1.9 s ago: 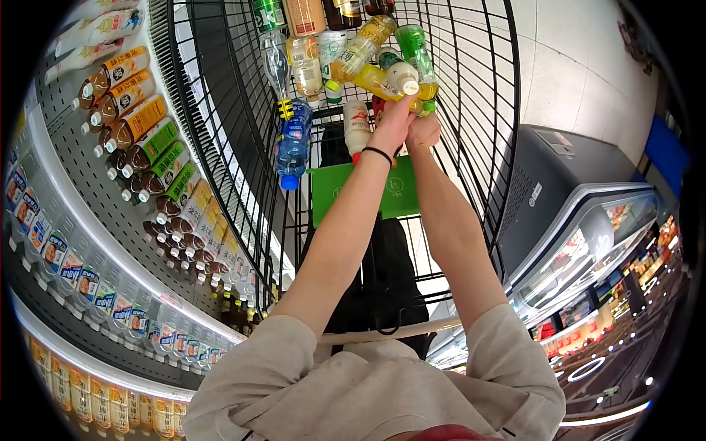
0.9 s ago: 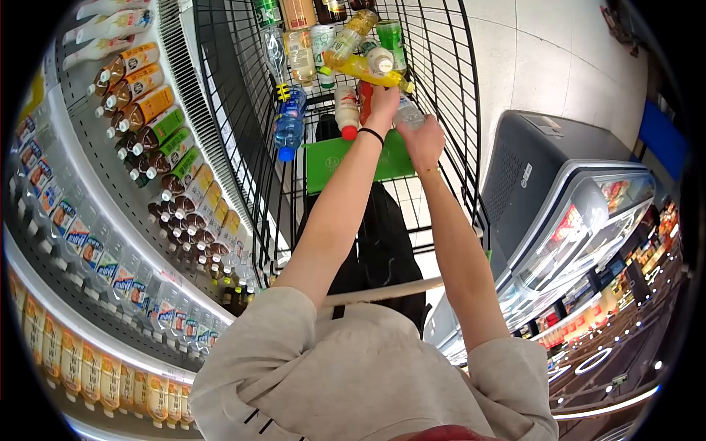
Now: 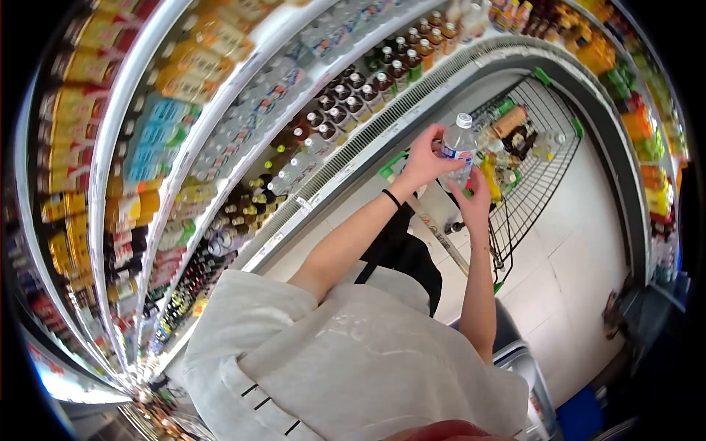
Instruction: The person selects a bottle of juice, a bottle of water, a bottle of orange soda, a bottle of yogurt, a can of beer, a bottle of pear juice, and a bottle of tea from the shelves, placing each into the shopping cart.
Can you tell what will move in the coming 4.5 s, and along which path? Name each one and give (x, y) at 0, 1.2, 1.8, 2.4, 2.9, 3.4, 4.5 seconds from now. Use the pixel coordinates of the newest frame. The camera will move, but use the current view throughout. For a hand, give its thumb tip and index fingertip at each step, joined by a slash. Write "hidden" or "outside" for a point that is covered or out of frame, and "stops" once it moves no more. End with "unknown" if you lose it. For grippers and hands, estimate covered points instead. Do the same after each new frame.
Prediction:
clear water bottle with white cap: (457, 150) (307, 59) (307, 59) hidden hidden hidden hidden
yellow tea bottle with white cap and cream label: (480, 141) (480, 141) (480, 141) (480, 141) (480, 141) (485, 137) (481, 158)
left hand: (462, 164)/(450, 133) (303, 54)/(297, 46) (295, 49)/(294, 49) (414, 119)/(421, 103) (477, 157)/(476, 157) (484, 145)/(493, 135) (497, 149)/(487, 142)
right hand: (451, 183)/(469, 165) (302, 69)/(311, 50) (303, 67)/(312, 54) (454, 131)/(458, 127) (476, 173)/(477, 177) (467, 155)/(463, 152) (485, 156)/(483, 163)

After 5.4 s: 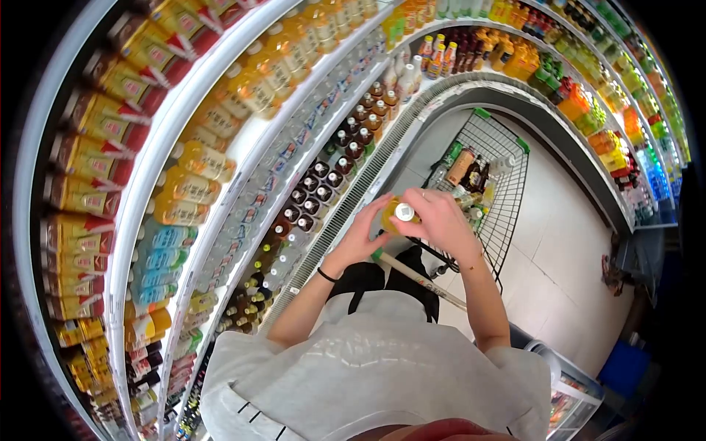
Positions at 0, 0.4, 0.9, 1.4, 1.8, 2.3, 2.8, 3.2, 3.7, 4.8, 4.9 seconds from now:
wire shopping cart with green trim: (472, 198) (472, 198) (472, 198) (472, 198) (472, 198) (472, 198) (472, 198) (468, 201) (470, 201) (494, 173) (496, 171)
yellow tea bottle with white cap and cream label: (397, 215) (316, 226) (249, 177) (232, 119) stops
left hand: (389, 234)/(390, 199) (340, 252)/(314, 228) (269, 195)/(234, 196) (255, 148)/(219, 145) (262, 144)/(224, 140) (273, 128)/(228, 127) (367, 232)/(365, 228) (394, 263)/(385, 258) (405, 258)/(392, 260) (447, 203)/(434, 206) (450, 196)/(438, 200)
right hand: (395, 221)/(410, 206) (296, 242)/(290, 209) (236, 200)/(229, 163) (228, 129)/(220, 104) (223, 125)/(218, 100) (219, 125)/(215, 107) (399, 209)/(401, 192) (453, 289)/(454, 294) (467, 294)/(465, 302) (502, 247)/(498, 256) (505, 241)/(502, 250)

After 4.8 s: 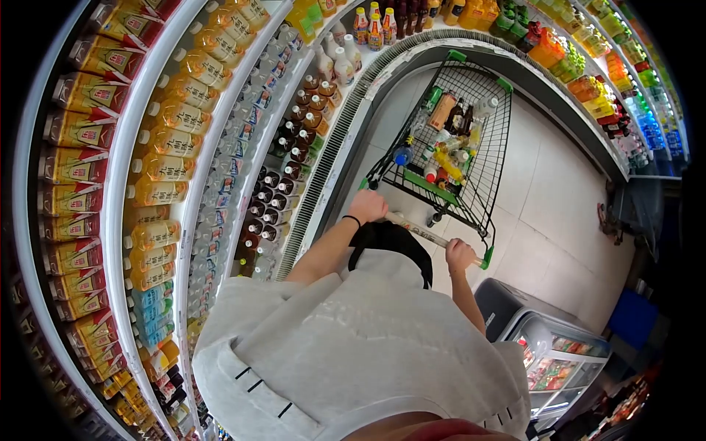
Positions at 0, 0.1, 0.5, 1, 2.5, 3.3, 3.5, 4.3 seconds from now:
wire shopping cart with green trim: (450, 149) (453, 146) (462, 130) (477, 109) (485, 94) stops
left hand: (386, 205)/(374, 208) (389, 197)/(378, 202) (403, 171)/(391, 176) (417, 142)/(406, 146) (410, 76)/(417, 85) (321, 43)/(333, 38) (326, 30)/(338, 25) (322, 13)/(339, 7)
right hand: (456, 239)/(455, 247) (460, 232)/(459, 240) (471, 212)/(470, 220) (481, 188)/(478, 196) (470, 92)/(470, 94) outside outside outside

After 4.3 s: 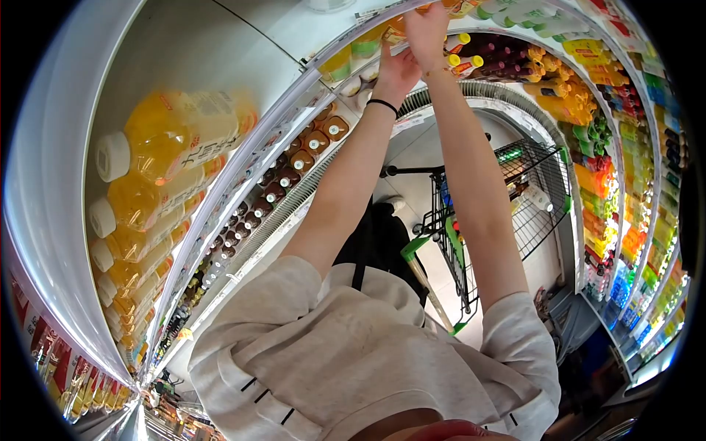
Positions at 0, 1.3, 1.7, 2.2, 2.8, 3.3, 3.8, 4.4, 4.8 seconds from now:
large orange soda bottle with orange cap: (399, 29) (399, 24) (399, 25) (407, 26) (499, 120) (524, 285) (523, 331) (506, 362) (507, 341)
left hand: (385, 38)/(419, 39) (386, 29)/(398, 24) (390, 32)/(403, 26) (393, 38)/(407, 33) (414, 76)/(468, 94) (486, 327)/(503, 306) (480, 376)/(506, 347) (473, 401)/(486, 378) (469, 378)/(494, 355)
right hand: outside outside outside (418, 13)/(421, 13) (580, 128)/(570, 122) (598, 288)/(586, 296) (580, 345)/(574, 338) (564, 375)/(560, 372) (562, 357)/(557, 347)

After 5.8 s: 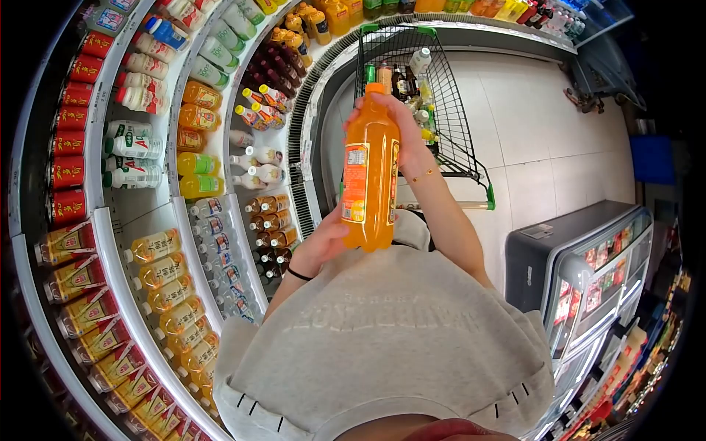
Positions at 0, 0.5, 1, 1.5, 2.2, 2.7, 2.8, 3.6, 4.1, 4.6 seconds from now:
large orange soda bottle with orange cap: (371, 171) (364, 165) (361, 155) (343, 160) (373, 157) (405, 99) (409, 91) (406, 52) (402, 57) (399, 57)
left hand: (355, 222)/(371, 185) (367, 225)/(346, 180) (353, 213)/(327, 170) (346, 222)/(332, 181) (346, 191)/(343, 152) (397, 113)/(395, 87) (398, 104)/(396, 81) (404, 62)/(392, 51) stops
right hand: (376, 95)/(361, 106) (366, 101)/(351, 103) (366, 94)/(364, 97) (342, 108)/(336, 106) (376, 133)/(380, 127) (402, 89)/(406, 80) (406, 80)/(409, 72) (406, 45)/(405, 39) (402, 48)/(401, 43) (398, 47)/(400, 44)

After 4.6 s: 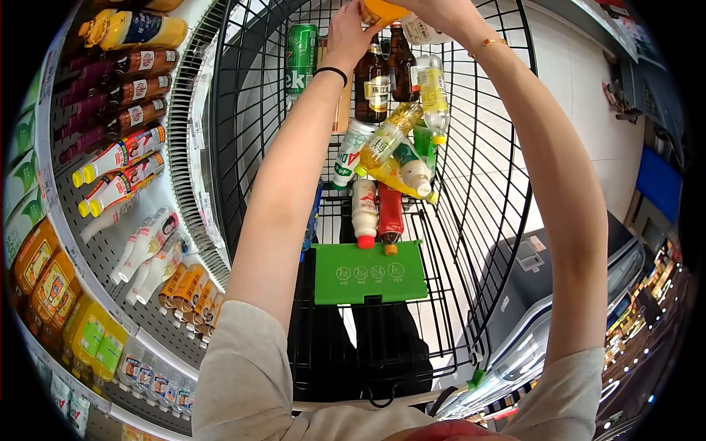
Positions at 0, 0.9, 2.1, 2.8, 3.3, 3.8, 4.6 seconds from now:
large orange soda bottle with orange cap: (383, 10) outside (413, 23) stops
left hand: (381, 20)/outside (394, 24)/(370, 1) (308, 415)/(308, 408) (306, 407)/(299, 401) (307, 403)/(300, 396) (305, 409)/(299, 402) (290, 405)/(282, 396)
right hand: outside outside (410, 411)/(422, 412) (403, 403)/(410, 394) (403, 403)/(409, 394) (404, 401)/(410, 391) (397, 398)/(403, 386)

